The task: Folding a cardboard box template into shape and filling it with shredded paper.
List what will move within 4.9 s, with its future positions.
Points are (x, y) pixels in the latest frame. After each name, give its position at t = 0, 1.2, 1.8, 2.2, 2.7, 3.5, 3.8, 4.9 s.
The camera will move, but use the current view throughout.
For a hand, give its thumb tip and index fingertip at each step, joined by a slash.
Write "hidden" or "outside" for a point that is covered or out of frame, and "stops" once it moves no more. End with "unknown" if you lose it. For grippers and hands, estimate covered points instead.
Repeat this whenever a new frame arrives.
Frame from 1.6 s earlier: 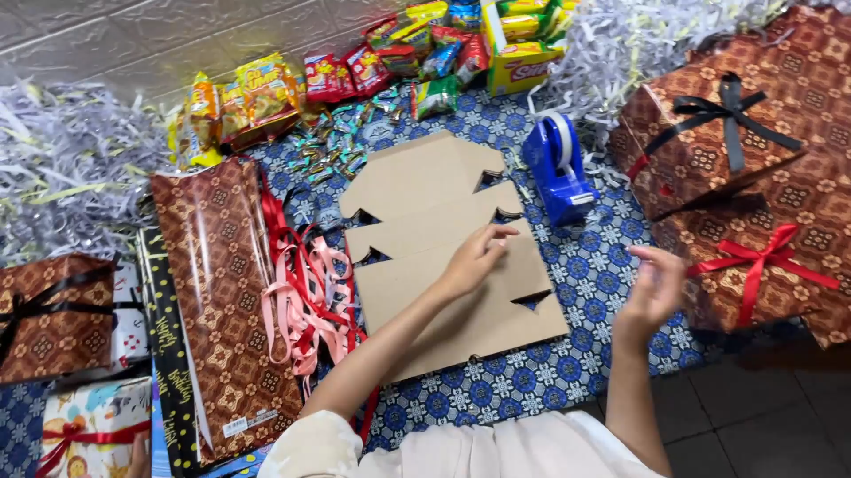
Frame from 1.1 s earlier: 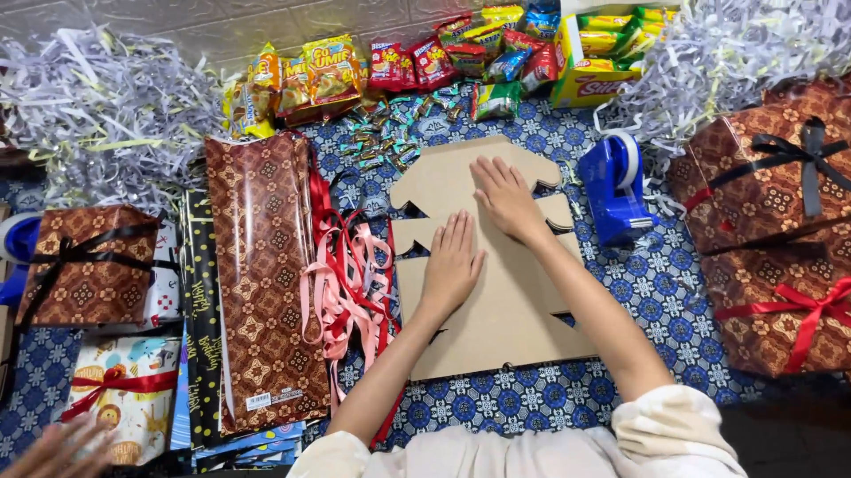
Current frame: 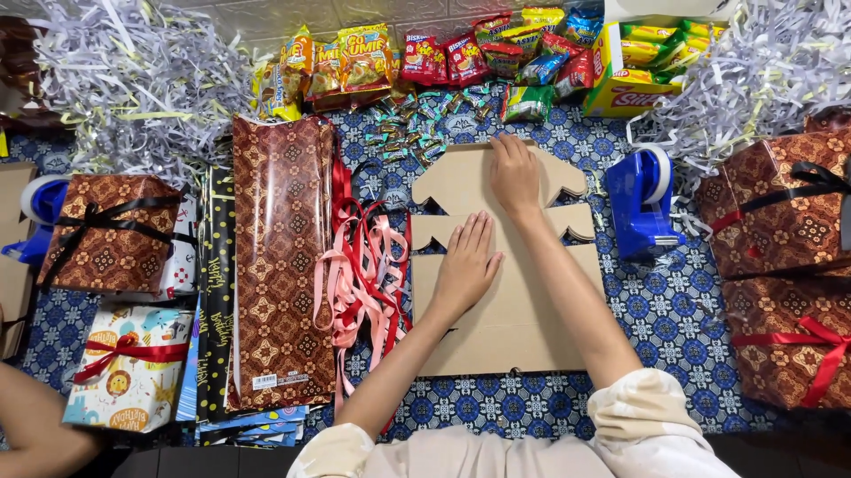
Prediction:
brown cardboard box template with red printed underside: (503, 255) (494, 197) (487, 173) stops
left hand: (502, 254)/(490, 220) (443, 288)/(435, 263) (417, 241)/(402, 214) (420, 223)/(405, 200) (483, 249)/(482, 215) (439, 229)/(418, 198) (489, 243)/(488, 211) (467, 222)/(447, 191)
right hand: (498, 155)/(493, 141) (528, 56)/(527, 53) (504, 280)/(483, 239) (534, 231)/(531, 225) (500, 223)/(493, 192) (531, 223)/(550, 194) (492, 239)/(493, 205) (538, 221)/(550, 190)

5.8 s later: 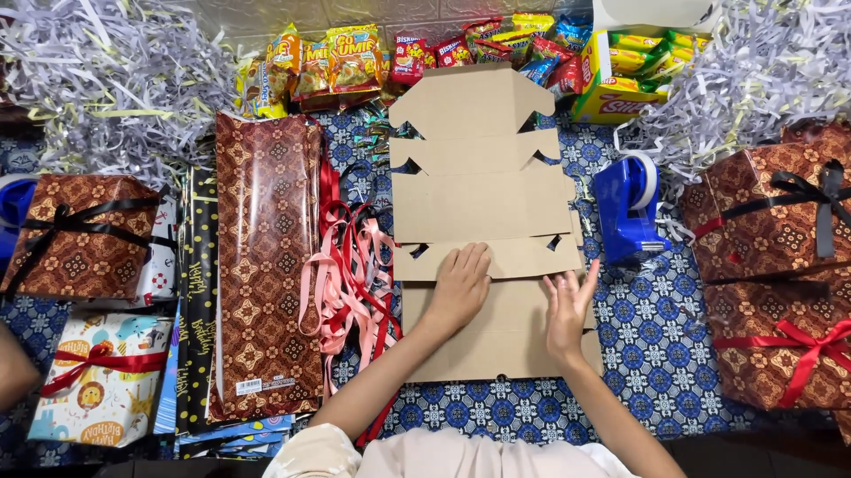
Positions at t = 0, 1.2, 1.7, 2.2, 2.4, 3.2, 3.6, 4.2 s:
brown cardboard box template with red printed underside: (479, 177) (453, 184) (467, 181) (466, 184) (464, 185) (463, 190) (468, 188) (482, 187)
left hand: (488, 277)/(486, 261) (502, 285)/(507, 249) (500, 277)/(498, 241) (482, 269)/(487, 242) (426, 278)/(419, 244) (452, 297)/(451, 275) (449, 308)/(444, 277) (457, 310)/(439, 273)
right hand: (561, 282)/(597, 261) (508, 263)/(511, 241) (489, 298)/(502, 265) (485, 284)/(504, 235) (513, 259)/(539, 222) (529, 257)/(526, 246) (470, 304)/(456, 279) (466, 310)/(454, 281)

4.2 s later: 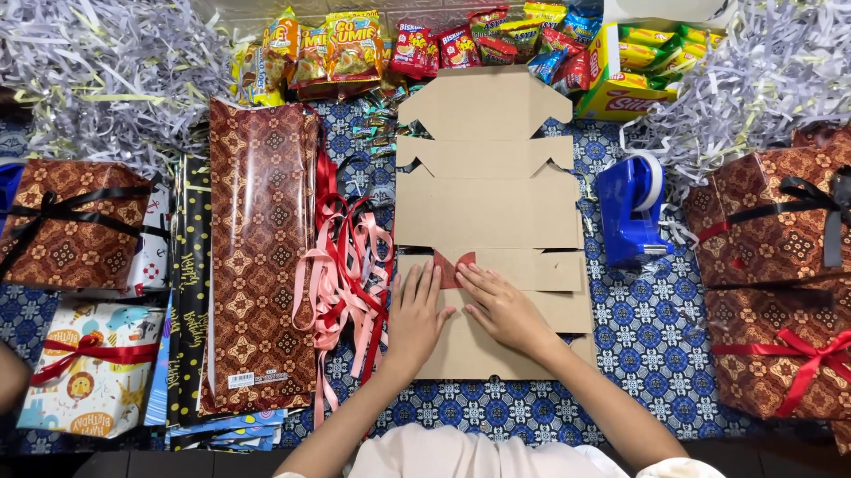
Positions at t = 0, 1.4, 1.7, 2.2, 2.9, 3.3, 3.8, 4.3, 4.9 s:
left hand: (457, 306)/(440, 268) (453, 278)/(453, 238) (475, 295)/(458, 240) (499, 227)/(520, 212) (523, 229)/(526, 198) (521, 230)/(526, 199) (508, 219)/(506, 187) (498, 222)/(499, 185) (499, 219)/(493, 185)
right hand: (466, 307)/(455, 277) (477, 304)/(460, 281) (474, 292)/(478, 258) (454, 328)/(437, 299) (542, 251)/(575, 216) (551, 249)/(582, 214) (507, 265)/(505, 245) (504, 203)/(508, 171) (503, 280)/(513, 248)

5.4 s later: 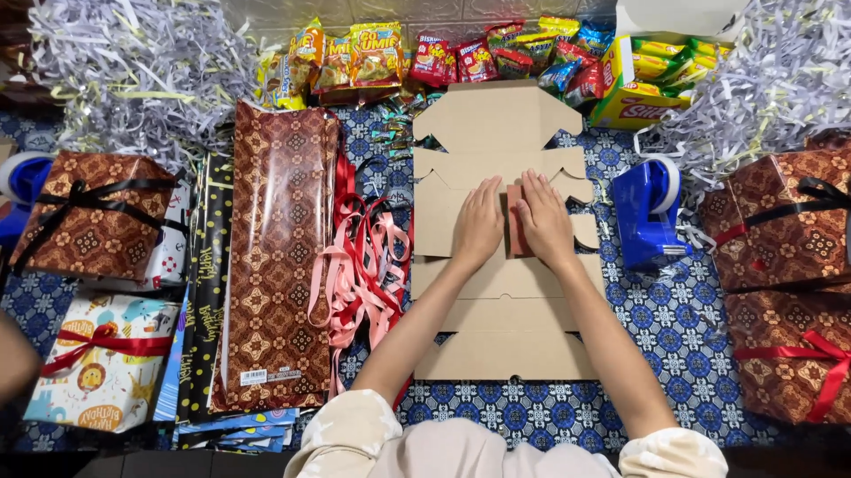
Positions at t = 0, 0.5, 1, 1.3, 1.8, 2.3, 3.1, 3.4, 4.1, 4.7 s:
left hand: (494, 213)/(499, 178) (496, 217)/(505, 196) (437, 247)/(412, 225) (493, 280)/(475, 240) (489, 294)/(463, 250) (485, 291)/(464, 249) (483, 291)/(464, 249) (475, 283)/(454, 244) (515, 195)/(510, 167) (497, 195)/(481, 165)
right hand: (518, 202)/(523, 174) (516, 217)/(510, 195) (517, 212)/(522, 189) (500, 217)/(493, 191) (473, 243)/(460, 226) (443, 215)/(443, 190) (459, 193)/(463, 167) (514, 177)/(502, 178) (560, 171)/(580, 146) (534, 175)/(523, 161)

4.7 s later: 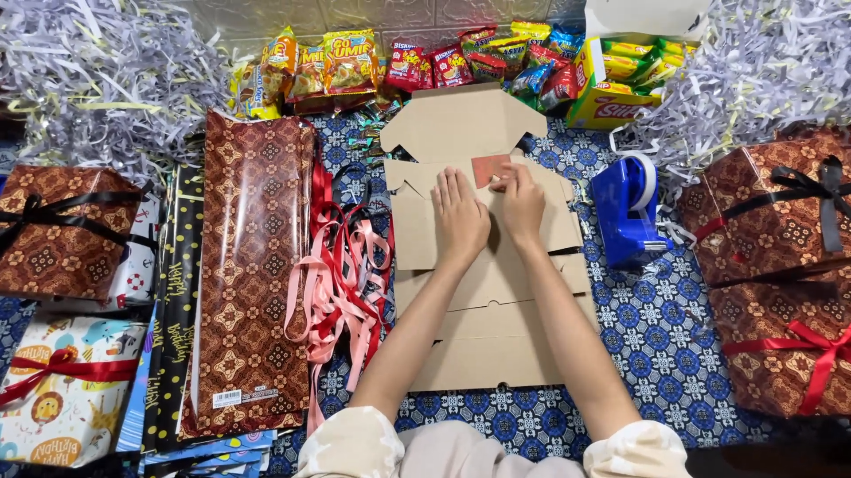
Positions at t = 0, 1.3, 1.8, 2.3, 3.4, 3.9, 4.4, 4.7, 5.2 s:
left hand: (476, 203)/(458, 173) (490, 209)/(478, 177) (491, 210)/(480, 179) (486, 210)/(455, 174) (457, 180)/(447, 193) (452, 209)/(441, 189) (450, 224)/(436, 201) (444, 219)/(428, 192) (444, 227)/(418, 192)
right hand: (512, 181)/(500, 168) (501, 211)/(498, 182) (491, 183)/(489, 157) (492, 209)/(474, 204) (503, 176)/(503, 162) (469, 198)/(456, 186) (451, 204)/(436, 184) (435, 205)/(428, 191) (433, 185)/(422, 166)

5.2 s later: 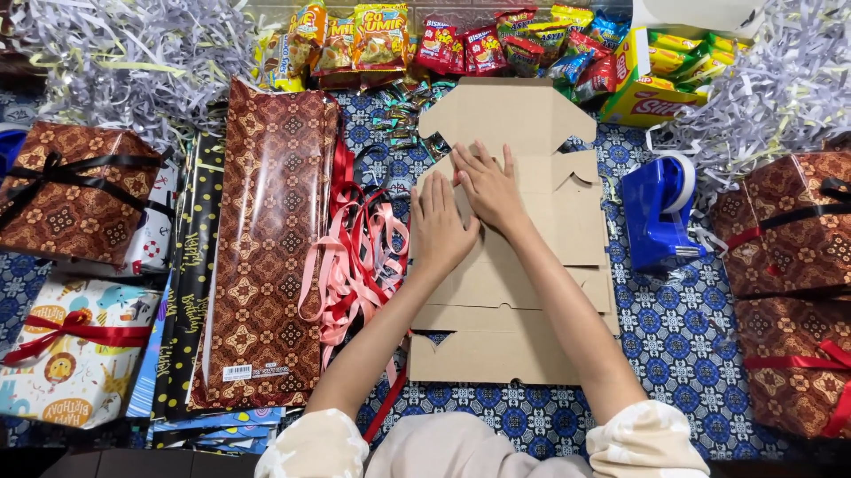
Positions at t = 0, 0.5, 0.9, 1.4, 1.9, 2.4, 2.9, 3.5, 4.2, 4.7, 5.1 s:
brown cardboard box template with red printed underside: (507, 193) (506, 199) (513, 193) (515, 198) (519, 196) (517, 200) (520, 181) (515, 262) stops
left hand: (469, 219)/(445, 180) (464, 210)/(443, 183) (517, 193)/(515, 162) (500, 156)/(482, 170) (527, 177)/(526, 151) (512, 172)/(497, 143) (519, 145)/(518, 103) (533, 226)/(524, 192) (532, 227)/(533, 190) (527, 220)/(531, 188) (527, 222)/(527, 187)
right hand: (462, 174)/(451, 153) (540, 163)/(510, 172) (544, 165)/(570, 145) (534, 176)/(556, 155) (540, 172)/(571, 147) (547, 159)/(570, 143) (622, 100)/(627, 100) (569, 199)/(573, 188) (538, 194)/(545, 169) (538, 208)/(544, 181) (539, 178)/(546, 154)

